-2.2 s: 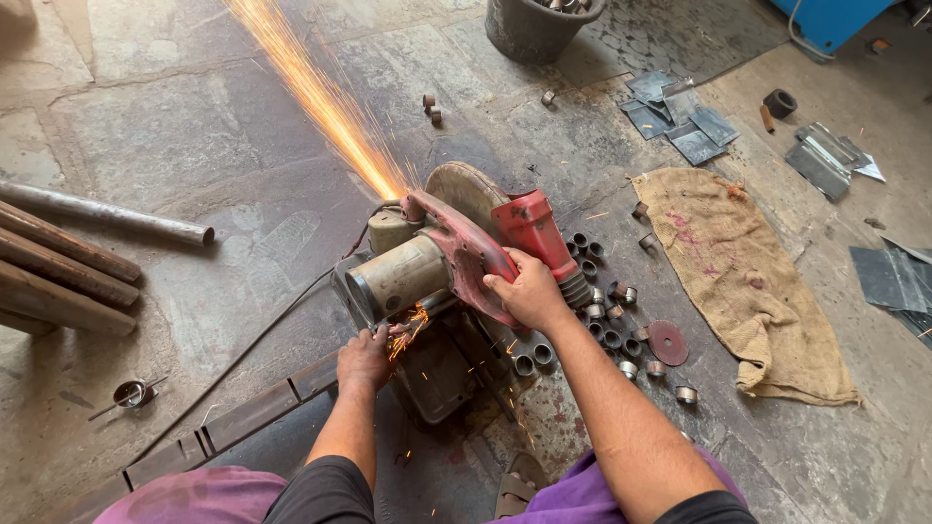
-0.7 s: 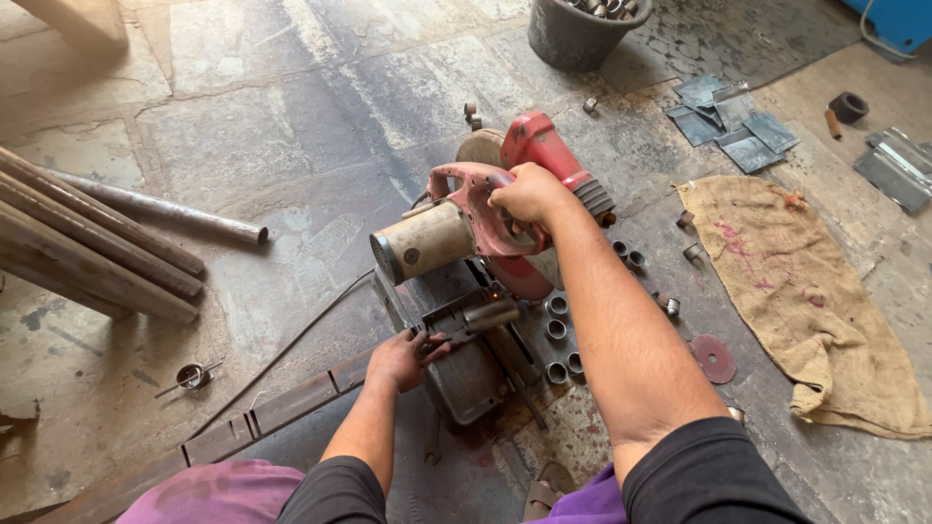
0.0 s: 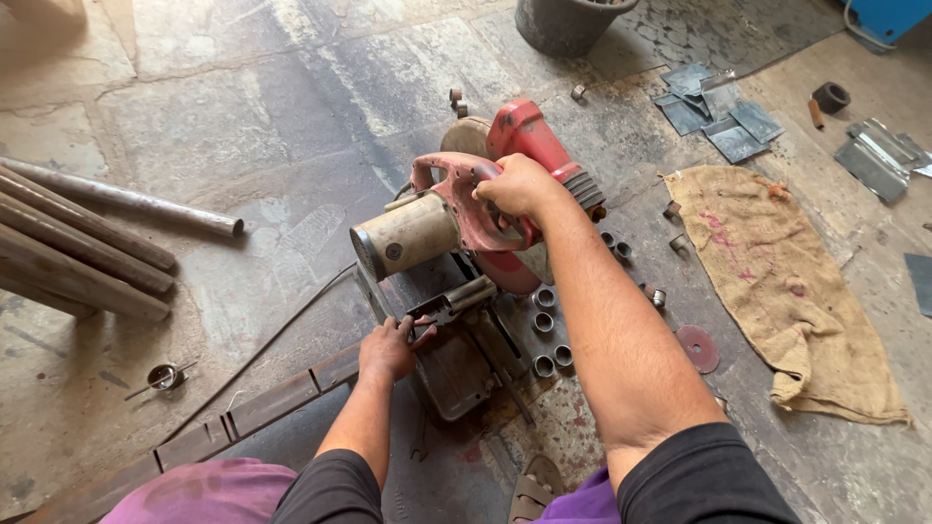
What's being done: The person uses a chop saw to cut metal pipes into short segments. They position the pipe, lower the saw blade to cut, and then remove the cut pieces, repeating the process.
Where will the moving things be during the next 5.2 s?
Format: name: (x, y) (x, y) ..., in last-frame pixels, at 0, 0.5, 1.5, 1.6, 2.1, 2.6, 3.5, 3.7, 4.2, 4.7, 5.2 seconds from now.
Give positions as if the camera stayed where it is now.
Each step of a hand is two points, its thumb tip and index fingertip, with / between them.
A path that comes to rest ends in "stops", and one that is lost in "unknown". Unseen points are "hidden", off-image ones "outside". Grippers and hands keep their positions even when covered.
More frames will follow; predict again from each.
red chop saw: (466, 208) (461, 210) (467, 223) (467, 224) (468, 223) (468, 223) (469, 225) stops
left hand: (410, 347)/(406, 317) (416, 343)/(413, 320) (425, 337)/(417, 320) (426, 336)/(417, 322) (426, 334)/(416, 321) (429, 333)/(416, 320) (441, 334)/(417, 317) (442, 331)/(416, 319) (438, 337)/(416, 319) (434, 337)/(416, 318) (426, 343)/(417, 315)
right hand: (477, 195)/(480, 197) (473, 200)/(476, 200) (490, 217)/(495, 218) (490, 216)/(495, 216) (488, 218)/(496, 216) (487, 218)/(496, 214) (489, 220)/(500, 219) (489, 222)/(500, 220) (488, 225)/(500, 224) (490, 231)/(501, 228) (492, 238)/(503, 228)

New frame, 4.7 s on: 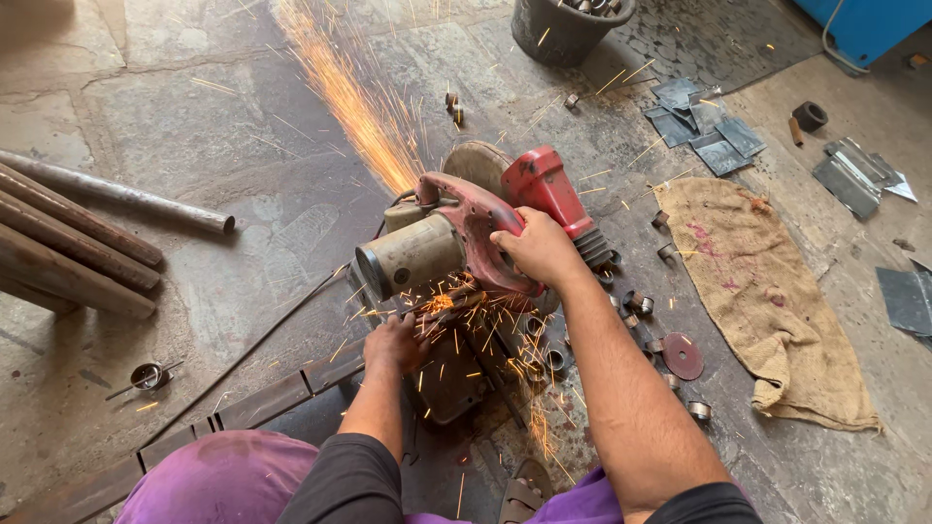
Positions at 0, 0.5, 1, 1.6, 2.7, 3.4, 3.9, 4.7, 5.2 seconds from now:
red chop saw: (470, 234) (472, 236) (472, 239) (472, 244) (478, 249) (479, 249) (478, 245) (462, 204) (457, 201)
red-handled pliers: (427, 326) (424, 328) hidden hidden hidden (426, 321) (423, 323) (422, 337) (468, 372)
short metal pipe piece: (465, 297) (464, 295) (461, 294) (460, 296) hidden hidden hidden (467, 308) (515, 371)
left hand: (429, 341)/(410, 322) (420, 347)/(411, 319) (426, 342)/(410, 323) (404, 343)/(405, 326) (411, 342)/(408, 315) (430, 340)/(410, 313) (426, 342)/(407, 319) (416, 354)/(409, 331) (463, 387)/(456, 360)
right hand: (492, 238)/(502, 235) (494, 244)/(504, 235) (498, 251)/(508, 234) (500, 261)/(508, 247) (503, 274)/(511, 252) (503, 276)/(512, 253) (500, 265)/(511, 241) (475, 183)/(480, 185) (469, 177)/(477, 177)

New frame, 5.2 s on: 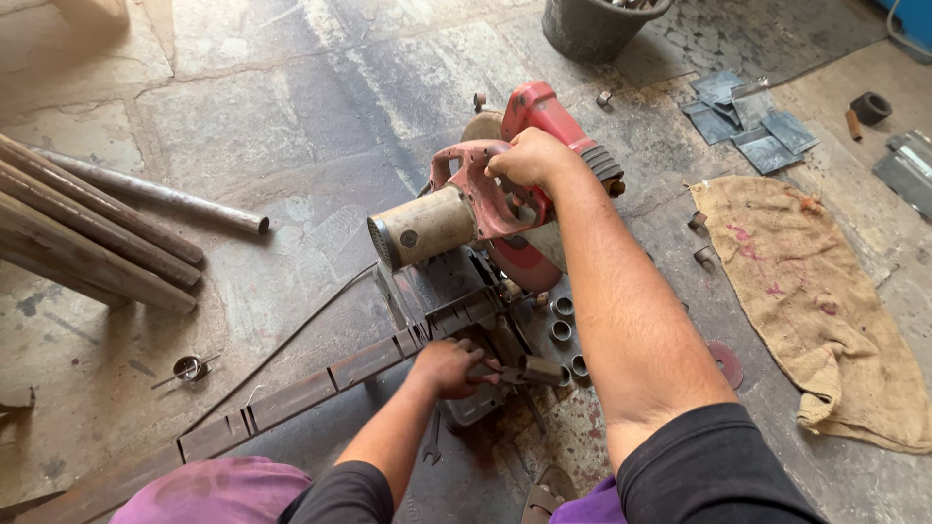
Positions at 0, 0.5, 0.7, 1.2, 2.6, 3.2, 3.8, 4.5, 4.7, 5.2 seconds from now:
red chop saw: (482, 198) (483, 196) (482, 194) (484, 196) (485, 220) (485, 221) stops
red-handled pliers: (492, 371) (456, 330) (490, 365) (456, 321) (464, 317) stops
short metal pipe piece: (540, 371) (502, 305) (535, 364) (495, 295) stops
left hand: (487, 385)/(481, 359) (463, 346)/(459, 323) (477, 379)/(473, 354) (458, 338)/(440, 322) (470, 327)/(448, 313) (472, 320)/(448, 312) (470, 325)/(449, 311) (475, 323)/(450, 313) (475, 320)/(450, 311) (471, 329)/(450, 313)
right hand: (494, 174)/(502, 174) (491, 171)/(499, 173) (491, 169)/(497, 173) (494, 173)/(500, 175) (508, 213)/(515, 214) (509, 219)/(517, 219) (511, 220)/(521, 221) (512, 224)/(523, 224) stops

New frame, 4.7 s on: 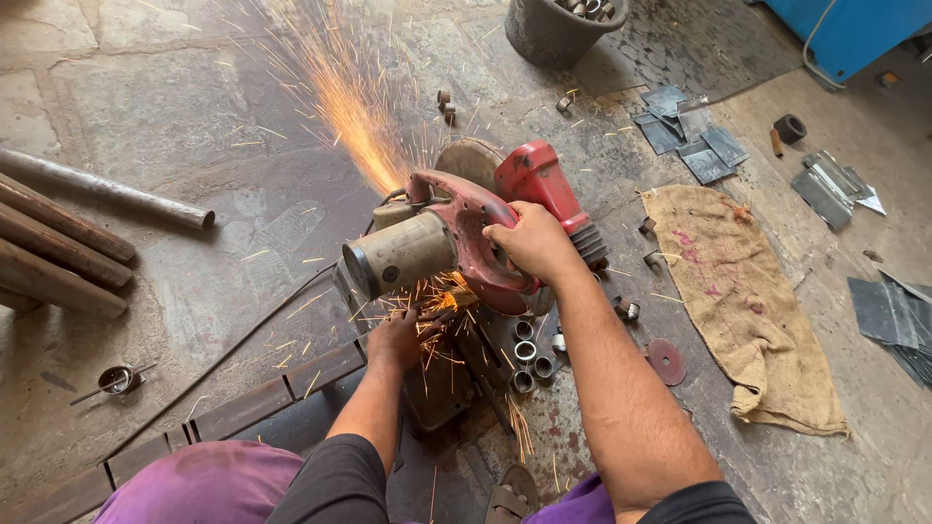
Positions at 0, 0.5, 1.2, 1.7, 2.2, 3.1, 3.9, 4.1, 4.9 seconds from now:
red chop saw: (462, 231) (462, 232) (465, 236) (467, 240) (467, 243) (469, 248) (472, 251) stops
left hand: (438, 326)/(412, 316) (434, 335)/(412, 318) (432, 339)/(411, 321) (413, 335)/(411, 317) (414, 341)/(410, 322) (416, 342)/(409, 332) (411, 339)/(411, 319) (409, 330)/(413, 319) (415, 319)/(412, 316)
right hand: (486, 233)/(496, 234) (488, 235)/(496, 231) (490, 242)/(498, 235) (492, 248)/(500, 237) (494, 256)/(501, 241) (496, 264)/(504, 249) (498, 271)/(505, 255) stops

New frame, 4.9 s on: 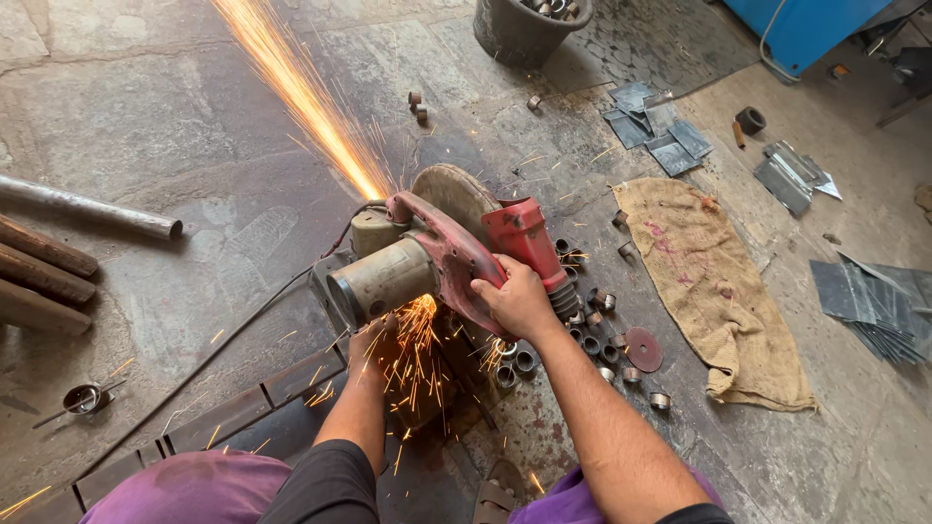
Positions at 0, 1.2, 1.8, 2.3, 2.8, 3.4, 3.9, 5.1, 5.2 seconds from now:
red chop saw: (447, 261) (430, 220) (429, 218) (432, 223) (429, 222) (429, 220) (426, 223) (440, 224) (442, 222)
red-handled pliers: hidden (414, 323) (458, 366) (427, 377) (445, 368) (498, 362) (499, 383) (403, 401) (413, 393)
short metal pipe piece: hidden (441, 297) (495, 355) (459, 382) (489, 371) (526, 356) (527, 374) hidden hidden
left hand: (394, 327)/(391, 323) (425, 331)/(398, 325) (463, 382)/(446, 366) (407, 388)/(401, 377) (441, 370)/(431, 348) (503, 370)/(480, 367) (470, 402)/(478, 398) (386, 422)/(397, 404) (389, 419)/(409, 398)
right hand: (475, 283)/(481, 265) (454, 208)/(455, 214) (450, 199)/(454, 202) (446, 204)/(452, 207) (443, 205)/(447, 208) (446, 205)/(448, 209) (446, 207)/(450, 209) (461, 200)/(466, 205) (460, 200)/(467, 205)

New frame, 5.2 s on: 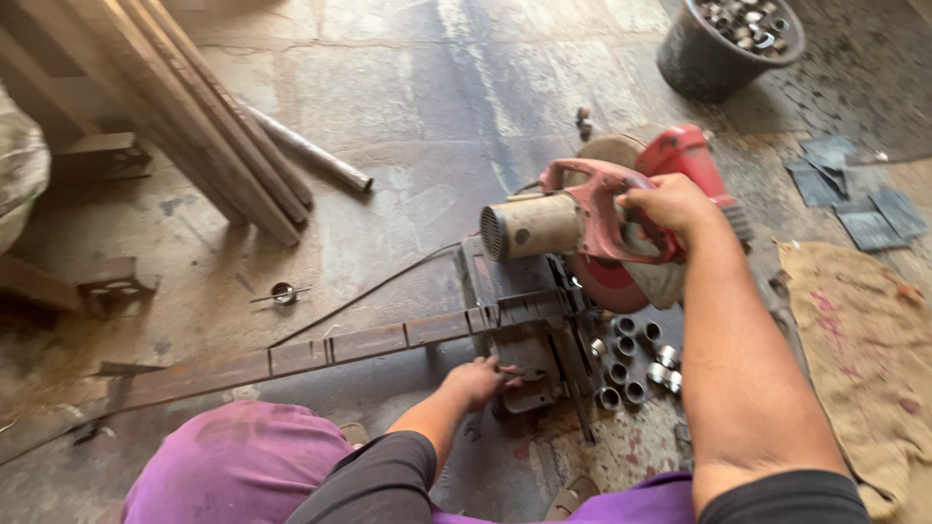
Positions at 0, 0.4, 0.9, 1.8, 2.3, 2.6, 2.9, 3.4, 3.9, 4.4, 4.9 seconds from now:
red chop saw: (597, 218) (594, 218) (607, 231) (625, 240) (601, 222) (604, 220) (602, 216) (601, 216) (602, 214) (604, 216) (597, 210)
long steel pipe: (182, 124) (182, 124) (166, 94) (167, 92) (214, 49) (250, 83) (331, 284) (353, 345) (367, 331) (360, 333) (396, 348)
left hand: (492, 391)/(514, 380) (478, 369)/(475, 358) (259, 148)/(227, 149) (219, 106)/(174, 99) (257, 156)/(217, 114) (207, 241)/(189, 193) (219, 333)/(234, 292) (309, 374)/(302, 334) (374, 348)/(370, 320) (346, 331)/(325, 291) (238, 349)/(189, 310)
right hand: (621, 201)/(626, 207) (624, 204)/(629, 209) (645, 214)/(648, 227) (664, 231)/(666, 232) (629, 207)/(629, 213) (634, 181)/(629, 213) (644, 163)/(626, 207) (636, 162)/(623, 202) (633, 169)/(624, 204) (628, 208)/(656, 169) (626, 212)/(642, 175)

